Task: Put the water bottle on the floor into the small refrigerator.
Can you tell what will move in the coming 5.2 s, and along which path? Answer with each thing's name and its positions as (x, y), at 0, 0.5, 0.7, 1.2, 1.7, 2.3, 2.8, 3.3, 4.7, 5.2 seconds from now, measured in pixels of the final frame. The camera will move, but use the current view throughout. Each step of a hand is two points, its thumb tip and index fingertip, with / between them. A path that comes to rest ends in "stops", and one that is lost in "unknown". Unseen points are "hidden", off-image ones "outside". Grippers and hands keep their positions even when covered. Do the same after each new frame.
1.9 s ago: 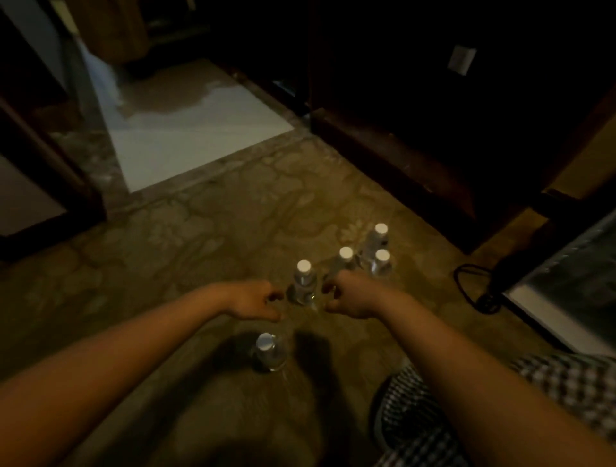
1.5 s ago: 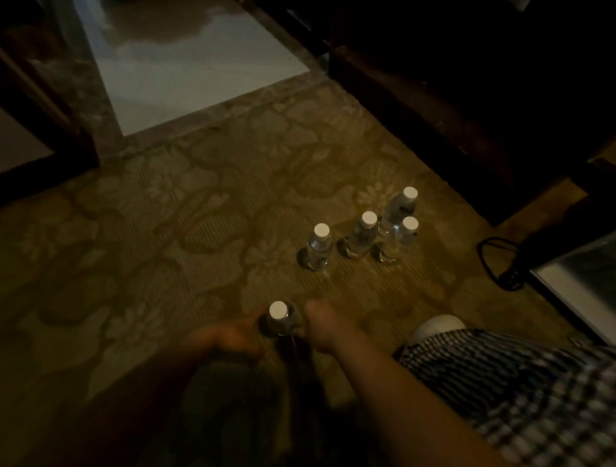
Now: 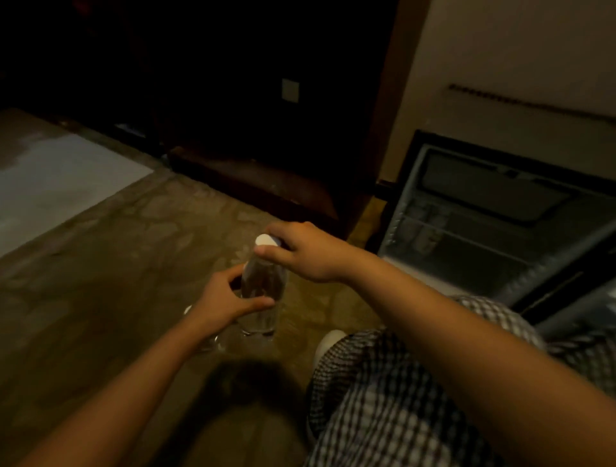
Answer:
clear water bottle with white cap: (262, 287) (425, 228) (479, 221) (498, 244) (467, 266) (451, 261) (457, 255) (461, 243) (477, 227) (477, 227)
left hand: (269, 303)/(266, 275) (442, 240)/(445, 213) (506, 234)/(507, 209) (519, 254)/(507, 240) (464, 269)/(468, 256) (438, 263)/(439, 256) (441, 272)/(443, 264) (442, 276)/(442, 257) (415, 231)/(415, 236) (301, 241)/(299, 234)
right hand: (252, 247)/(264, 249) (454, 193)/(448, 183) (512, 198)/(505, 185) (521, 228)/(516, 219) (467, 257)/(469, 246) (450, 257)/(451, 250) (448, 270)/(455, 258) (454, 268)/(453, 261) (457, 236)/(447, 230) (338, 221)/(327, 211)

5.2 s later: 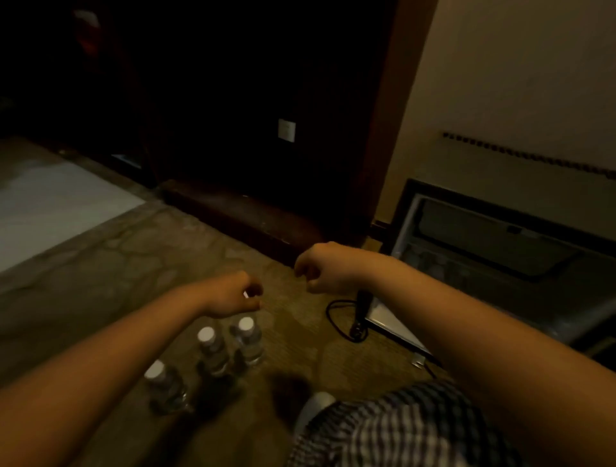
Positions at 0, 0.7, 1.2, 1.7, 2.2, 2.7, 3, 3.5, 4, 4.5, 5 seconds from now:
clear water bottle with white cap: (250, 341) (239, 338) (239, 345) (258, 318) (368, 271) (507, 277) (509, 296) (464, 332) (446, 324) (441, 321) (443, 304)
left hand: (263, 302)/(264, 292) (242, 354)/(240, 335) (248, 360)/(240, 336) (271, 320)/(265, 297) (379, 286)/(373, 256) (522, 297)/(518, 263) (525, 315)/(521, 288) (449, 324)/(454, 326) (432, 316)/(443, 326) (424, 316)/(431, 328) (423, 307)/(433, 318)
right hand: (301, 283)/(291, 270) (236, 331)/(239, 324) (236, 333)/(238, 325) (253, 278)/(258, 278) (385, 239)/(380, 232) (533, 265)/(523, 246) (529, 283)/(522, 268) (468, 320)/(470, 309) (442, 318)/(450, 309) (441, 319)/(447, 317) (441, 312)/(440, 306)

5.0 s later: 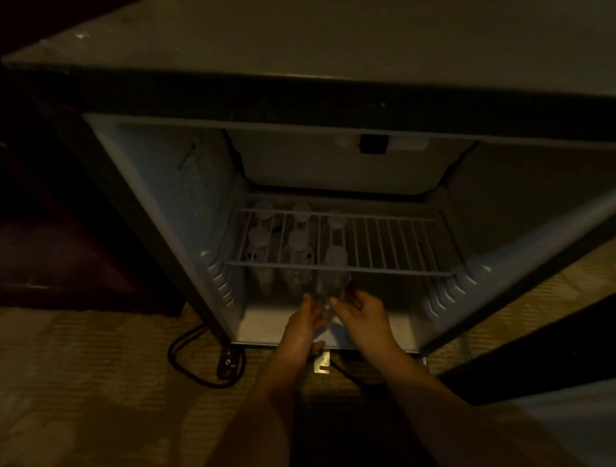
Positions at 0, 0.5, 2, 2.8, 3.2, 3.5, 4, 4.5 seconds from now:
clear water bottle with white cap: (333, 277) (333, 262) hidden hidden hidden hidden hidden hidden

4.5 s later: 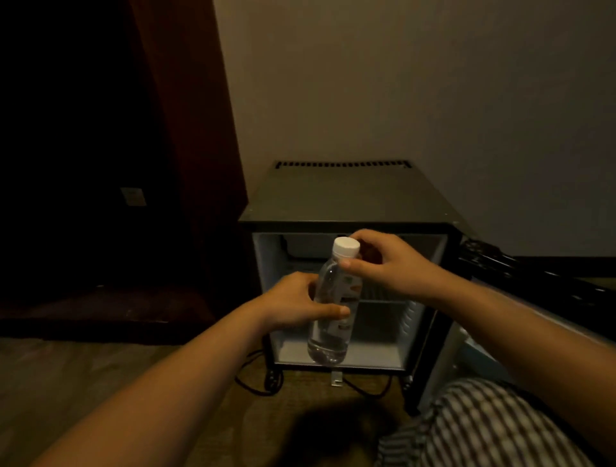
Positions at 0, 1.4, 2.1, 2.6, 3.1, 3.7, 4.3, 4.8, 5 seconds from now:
clear water bottle with white cap: (336, 301) (360, 323) (364, 304) (366, 292) stops
left hand: (349, 309)/(346, 293) (345, 327)/(356, 334) (349, 325)/(361, 326) (345, 313)/(360, 319) (343, 320)/(355, 320) (343, 324)/(355, 333) (332, 315)/(336, 329) (181, 294)/(180, 296) (68, 356)/(68, 363)
right hand: (336, 262)/(335, 250) (359, 326)/(364, 316) (370, 325)/(364, 322) (378, 319)/(367, 316) (370, 320)/(364, 319) (371, 320)/(363, 317) (347, 312)/(341, 317) (205, 278)/(206, 274) (82, 336)/(91, 323)

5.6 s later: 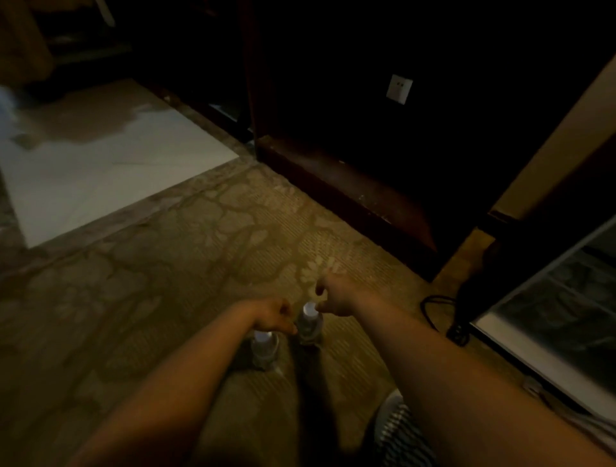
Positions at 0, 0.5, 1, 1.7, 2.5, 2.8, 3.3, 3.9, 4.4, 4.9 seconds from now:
clear water bottle with white cap: (309, 324) (307, 324) (327, 300) (557, 259) outside outside outside outside outside outside
left hand: (293, 332)/(287, 319) (301, 334)/(308, 312) (333, 307)/(334, 280) (574, 273)/(567, 242) outside outside outside (591, 357)/(594, 370) (598, 352)/(607, 364) (607, 357)/(597, 370)
right hand: (315, 306)/(317, 290) (304, 313)/(310, 310) (325, 270)/(324, 261) (586, 213)/(595, 209) outside outside outside outside outside outside

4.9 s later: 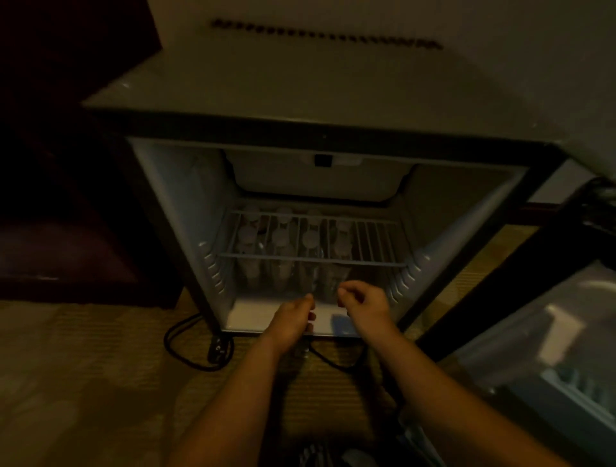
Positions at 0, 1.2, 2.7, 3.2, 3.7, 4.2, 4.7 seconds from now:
clear water bottle with white cap: outside outside outside hidden hidden (370, 280) (351, 322)

